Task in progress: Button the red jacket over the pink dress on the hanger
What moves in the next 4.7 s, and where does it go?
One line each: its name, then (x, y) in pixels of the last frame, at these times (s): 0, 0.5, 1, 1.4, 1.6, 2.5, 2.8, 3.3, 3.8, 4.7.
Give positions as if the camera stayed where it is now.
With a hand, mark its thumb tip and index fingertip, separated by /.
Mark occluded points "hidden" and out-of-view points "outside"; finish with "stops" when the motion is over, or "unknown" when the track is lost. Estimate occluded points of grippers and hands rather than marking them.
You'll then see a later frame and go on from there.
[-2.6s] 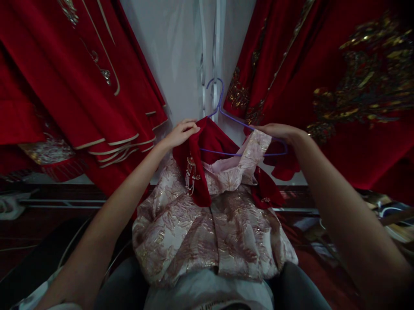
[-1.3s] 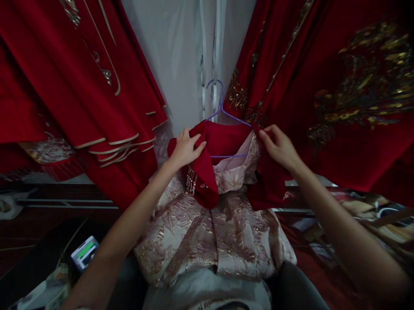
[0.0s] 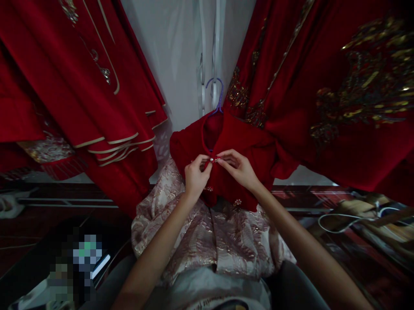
left hand: (211, 163)/(212, 160) (216, 163)/(217, 163) (218, 163)/(217, 165) (219, 160)/(219, 162) (221, 160)/(222, 162) (209, 168)/(207, 163) (196, 169)/(193, 167) (196, 167)/(197, 164) (199, 170)/(197, 166) (204, 190)/(207, 189)
right hand: (220, 162)/(219, 157) (222, 158)/(218, 152) (222, 161)/(219, 151) (222, 158)/(220, 149) (223, 159)/(219, 149) (233, 183)/(231, 176) (216, 175)/(211, 170) (202, 165)/(198, 162) (204, 166)/(201, 163) (210, 191)/(214, 189)

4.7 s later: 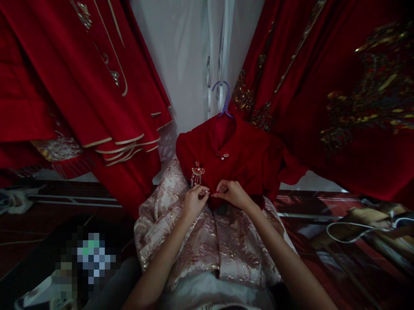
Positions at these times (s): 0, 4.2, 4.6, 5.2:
left hand: (207, 193)/(210, 191) (76, 263)/(73, 252) (96, 263)/(89, 240) (89, 267)/(81, 240)
right hand: (214, 194)/(217, 192) (229, 199)/(221, 191) stops

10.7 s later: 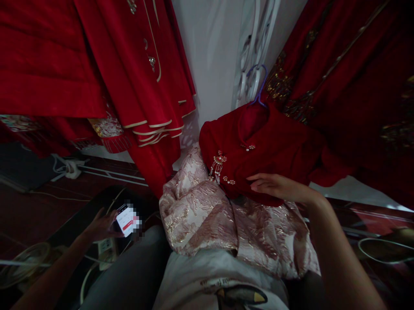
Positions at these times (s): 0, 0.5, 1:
left hand: (121, 233)/(120, 213) (121, 223)/(117, 206) unknown

